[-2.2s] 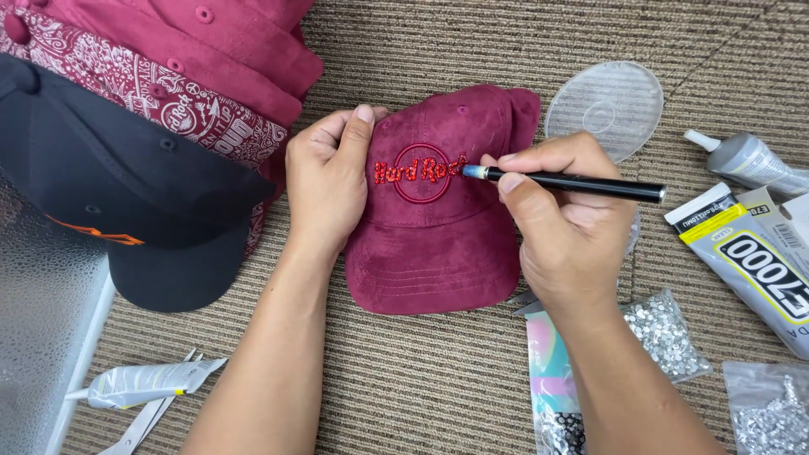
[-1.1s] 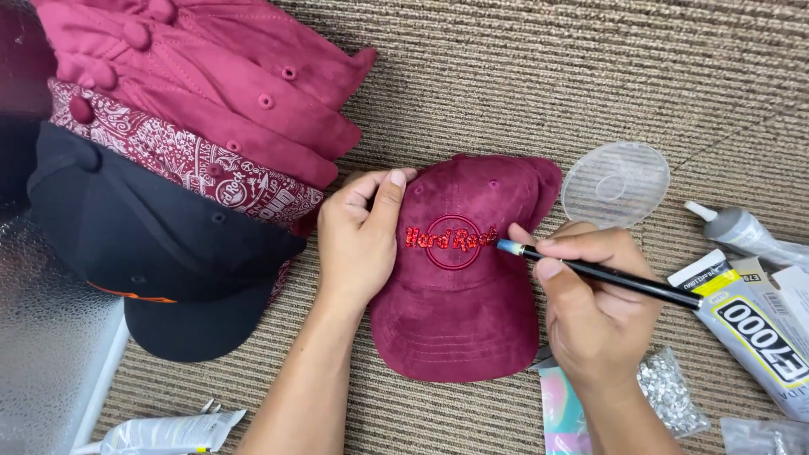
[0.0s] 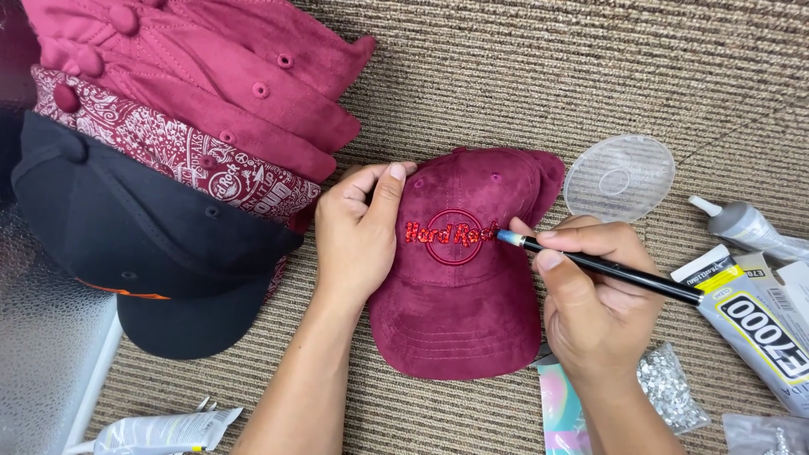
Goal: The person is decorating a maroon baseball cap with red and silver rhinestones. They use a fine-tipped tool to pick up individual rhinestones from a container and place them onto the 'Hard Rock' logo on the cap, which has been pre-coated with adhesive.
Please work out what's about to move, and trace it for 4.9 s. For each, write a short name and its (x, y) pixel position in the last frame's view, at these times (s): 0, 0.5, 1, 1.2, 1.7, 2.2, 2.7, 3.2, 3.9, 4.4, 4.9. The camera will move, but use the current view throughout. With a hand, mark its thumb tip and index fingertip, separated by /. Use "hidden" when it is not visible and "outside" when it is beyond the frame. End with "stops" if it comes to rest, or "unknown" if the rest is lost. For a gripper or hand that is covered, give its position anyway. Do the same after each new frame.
black rhinestone picker pen with blue tip: (599, 265) (599, 263) (787, 215) (806, 216) (743, 228) (700, 232) (686, 235) (714, 226) (741, 220) (683, 218) (602, 254)
right hand: (543, 258)/(558, 244) (546, 255)/(560, 242) outside (793, 210)/(800, 208) (689, 241)/(695, 230) (655, 239)/(656, 234) (642, 242)/(636, 237) (674, 233)/(672, 223) (769, 209)/(754, 203) (667, 228)/(652, 212) (554, 250)/(566, 238)

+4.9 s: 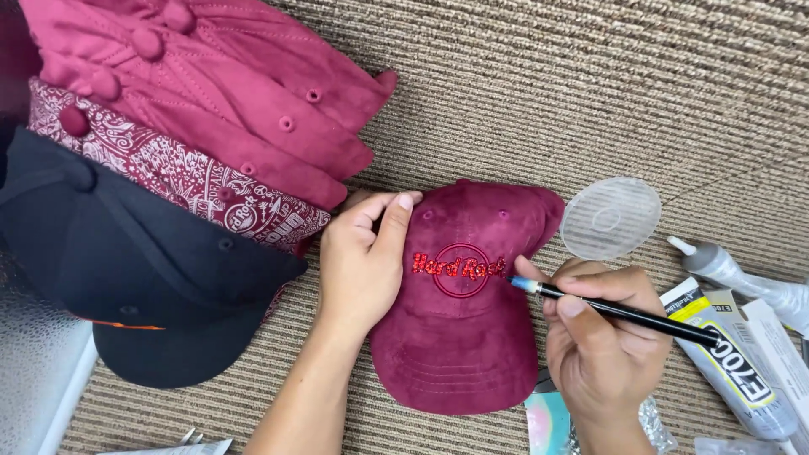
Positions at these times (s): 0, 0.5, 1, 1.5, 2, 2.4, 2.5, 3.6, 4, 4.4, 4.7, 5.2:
black rhinestone picker pen with blue tip: (613, 310) (600, 314) (612, 312) (599, 318) (597, 317) (614, 310) (614, 313) (613, 306) (612, 308) (739, 287) (780, 273) (724, 282)
left hand: (405, 202)/(415, 200) (405, 205)/(414, 201) (406, 203)/(414, 201) (405, 203)/(414, 201) (405, 203)/(413, 202) (407, 205)/(415, 203) (408, 204)/(416, 202) (411, 208)/(420, 201) (411, 208)/(420, 201) (411, 210)/(420, 202) (414, 211)/(423, 203) (417, 215)/(423, 209)
right hand: (565, 300)/(578, 291) (553, 302)/(564, 291) (567, 302)/(577, 291) (550, 307)/(561, 294) (547, 306)/(561, 295) (568, 300)/(580, 291) (566, 300)/(579, 292) (558, 298)/(569, 290) (554, 296)/(567, 291) (737, 277)/(732, 273) outside/(801, 274) (680, 291)/(682, 279)

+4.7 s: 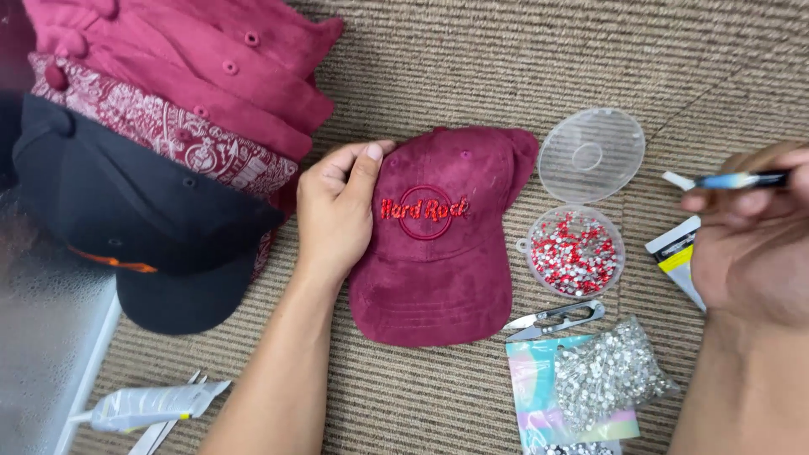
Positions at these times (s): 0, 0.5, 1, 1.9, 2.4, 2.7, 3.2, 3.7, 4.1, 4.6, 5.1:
black rhinestone picker pen with blue tip: (771, 179) (715, 201) (673, 209) (641, 209) (652, 208) (652, 209) (631, 213) (628, 213) (629, 212) (616, 213) (714, 186)
right hand: outside/(793, 176) (669, 218)/(668, 203) (628, 219)/(626, 210) (608, 225)/(597, 209) (622, 227)/(616, 204) (622, 222)/(618, 206) (599, 229)/(597, 212) (596, 230)/(592, 219) (599, 230)/(594, 217) (587, 229)/(579, 220) (703, 188)/(703, 181)

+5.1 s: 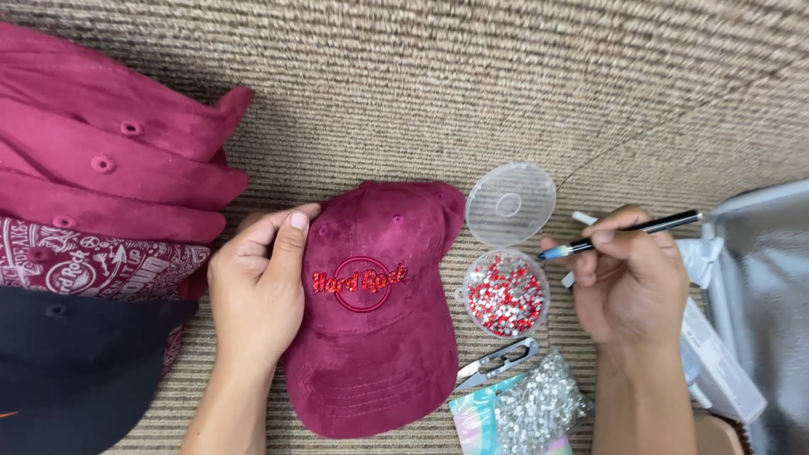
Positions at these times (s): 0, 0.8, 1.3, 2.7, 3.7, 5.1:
black rhinestone picker pen with blue tip: (619, 235) (511, 272) (511, 275) (504, 281) (654, 227) (539, 255)
right hand: (611, 236)/(611, 232) (486, 273)/(487, 259) (482, 274)/(490, 259) (470, 278)/(481, 265) (626, 241)/(623, 227) (509, 267)/(499, 261)

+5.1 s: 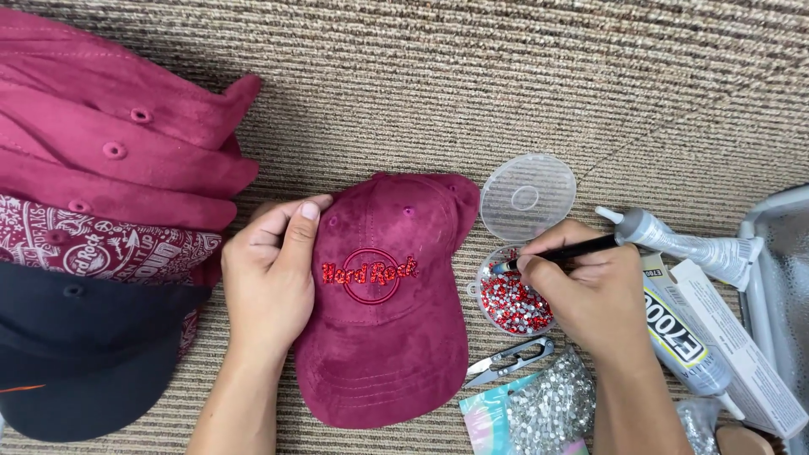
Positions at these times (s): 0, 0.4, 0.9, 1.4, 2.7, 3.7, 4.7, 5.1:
black rhinestone picker pen with blue tip: (556, 254) (604, 243) (546, 268) (528, 278) (535, 271) (528, 269) (537, 263) (527, 270)
right hand: (524, 265)/(515, 260) (582, 258)/(570, 235) (518, 269)/(523, 249) (490, 278)/(501, 258) (499, 269)/(508, 259) (491, 268)/(500, 256) (509, 259)/(515, 251) (490, 269)/(500, 256)

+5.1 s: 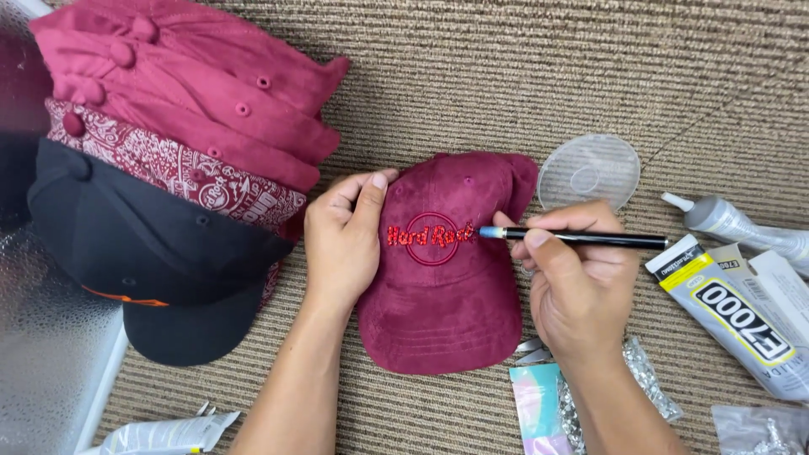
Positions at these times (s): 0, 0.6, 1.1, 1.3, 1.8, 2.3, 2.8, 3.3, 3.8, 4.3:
black rhinestone picker pen with blue tip: (574, 238) (777, 204) (644, 237) (642, 236) (635, 239) (623, 242) (643, 228) (656, 226) (658, 229) (661, 230)
right hand: (538, 237)/(548, 224) (759, 204)/(754, 205) (611, 254)/(606, 240) (607, 249)/(606, 237) (599, 253)/(598, 240) (594, 261)/(585, 246) (612, 241)/(610, 230) (627, 237)/(626, 228) (625, 239)/(625, 235) (631, 241)/(630, 234)

